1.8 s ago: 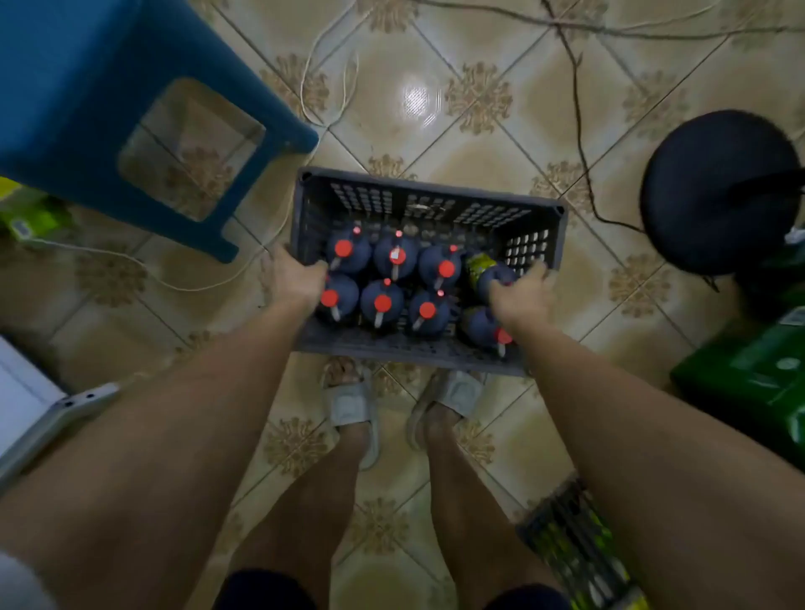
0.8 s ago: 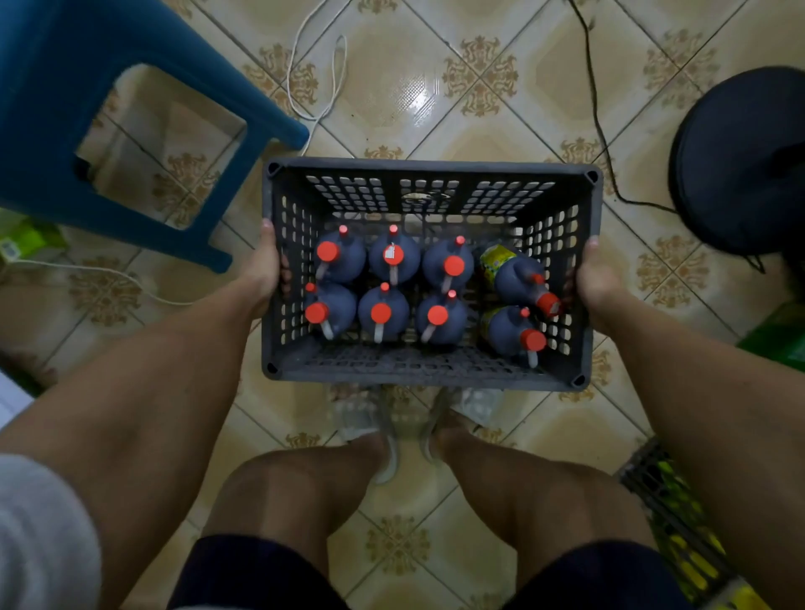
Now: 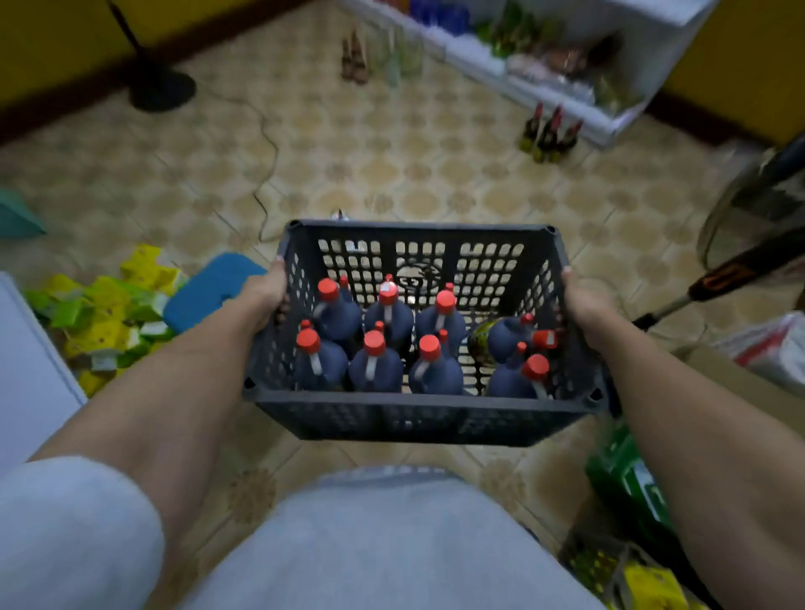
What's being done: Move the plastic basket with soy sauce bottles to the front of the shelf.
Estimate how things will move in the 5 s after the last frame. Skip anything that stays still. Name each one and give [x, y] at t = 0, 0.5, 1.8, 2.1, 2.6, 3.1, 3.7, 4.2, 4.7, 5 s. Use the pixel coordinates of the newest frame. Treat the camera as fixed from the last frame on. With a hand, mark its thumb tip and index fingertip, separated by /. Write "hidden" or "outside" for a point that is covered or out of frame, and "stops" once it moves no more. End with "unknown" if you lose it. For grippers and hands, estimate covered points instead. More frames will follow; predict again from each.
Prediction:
dark gray plastic basket: [424, 330] [461, 231] [478, 46] [470, 29] outside outside [476, 29] [469, 75] [468, 82] [467, 84]
large red-capped soy sauce bottle: [389, 317] [422, 215] [456, 43] [452, 26] outside outside [468, 15] [465, 62] [463, 70] [463, 70]
large red-capped soy sauce bottle: [441, 321] [480, 215] [489, 33] [480, 17] outside outside [483, 16] [476, 65] [475, 73] [475, 74]
large red-capped soy sauce bottle: [375, 365] [409, 256] [449, 68] [443, 46] outside outside [454, 25] [452, 70] [451, 78] [450, 79]
large red-capped soy sauce bottle: [435, 369] [473, 255] [491, 62] [477, 44] outside outside [470, 34] [461, 80] [461, 88] [461, 89]
large red-capped soy sauce bottle: [518, 380] [566, 258] [534, 54] [516, 39] outside outside [489, 43] [478, 90] [479, 97] [479, 99]
large red-capped soy sauce bottle: [508, 338] [548, 233] [530, 46] [515, 34] outside outside [500, 41] [489, 88] [488, 95] [487, 97]
left hand: [282, 252]/[288, 295] [317, 136]/[320, 182] outside/[404, 12] outside outside outside outside/[441, 4] [448, 34]/[445, 40] [447, 41]/[444, 53] [446, 34]/[443, 40]
right hand: [565, 266]/[551, 304] [607, 149]/[592, 185] outside/[554, 29] outside/[539, 14] outside outside [523, 1]/[517, 24] [510, 58]/[501, 76] [508, 69]/[499, 76] [503, 63]/[506, 72]

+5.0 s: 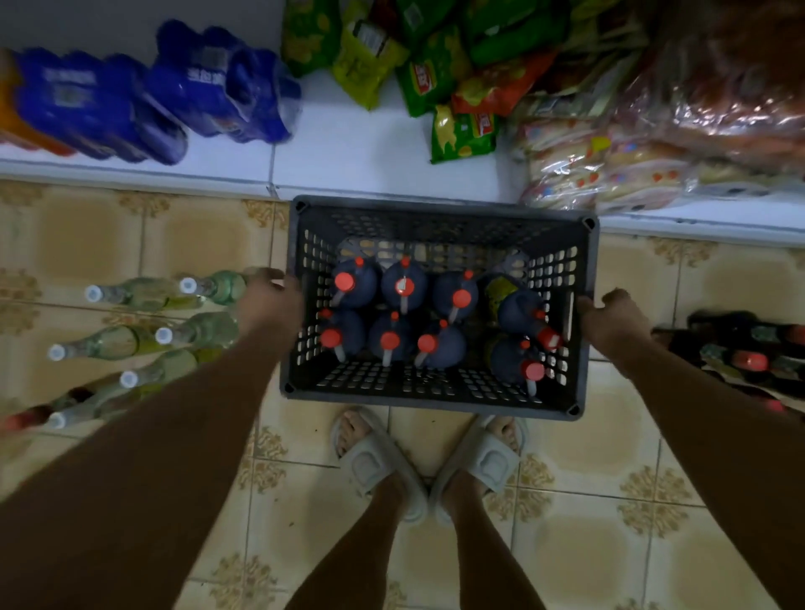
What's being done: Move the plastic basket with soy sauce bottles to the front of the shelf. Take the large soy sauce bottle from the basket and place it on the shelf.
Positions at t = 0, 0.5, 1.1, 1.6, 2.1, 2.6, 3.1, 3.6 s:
large red-capped soy sauce bottle: [404, 284] [404, 284] [404, 284] [405, 283] [406, 271] [533, 240] hidden hidden
large red-capped soy sauce bottle: [455, 294] [455, 294] [455, 294] [456, 293] [468, 286] [680, 245] hidden hidden
left hand: [292, 275]/[288, 283] [383, 387]/[393, 387] [421, 311]/[419, 302] [410, 299]/[387, 309] [409, 272]/[411, 280] [548, 231]/[532, 268] unknown
right hand: [580, 293]/[597, 307] [541, 370]/[534, 381] [480, 340]/[478, 337] [446, 316]/[444, 321] [472, 283]/[469, 299] [736, 169]/[662, 244] unknown

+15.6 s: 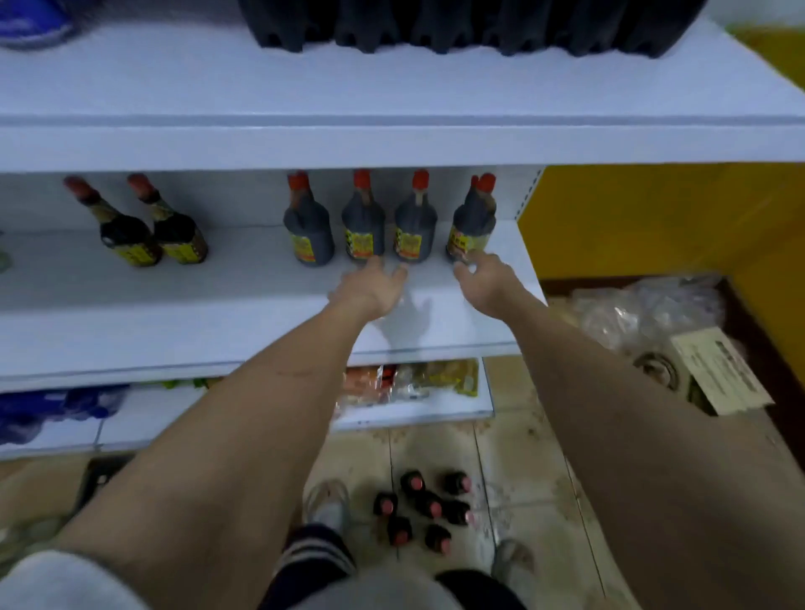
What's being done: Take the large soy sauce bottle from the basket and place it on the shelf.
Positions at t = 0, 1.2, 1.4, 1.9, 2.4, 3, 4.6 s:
large red-capped soy sauce bottle: [249, 540] [249, 540] [249, 540] [249, 540] [249, 540] [242, 537] [210, 497]
large red-capped soy sauce bottle: [260, 501] [260, 501] [260, 501] [260, 501] [260, 501] [261, 496] [256, 533]
left hand: [407, 258]/[381, 261] outside outside outside [138, 572]/[148, 564] [245, 541]/[240, 542] [212, 504]/[212, 505]
right hand: [456, 258]/[470, 252] outside/[79, 563] outside/[14, 594] [85, 605]/[107, 600] [188, 574]/[198, 562] [253, 509]/[262, 495] [241, 539]/[242, 546]

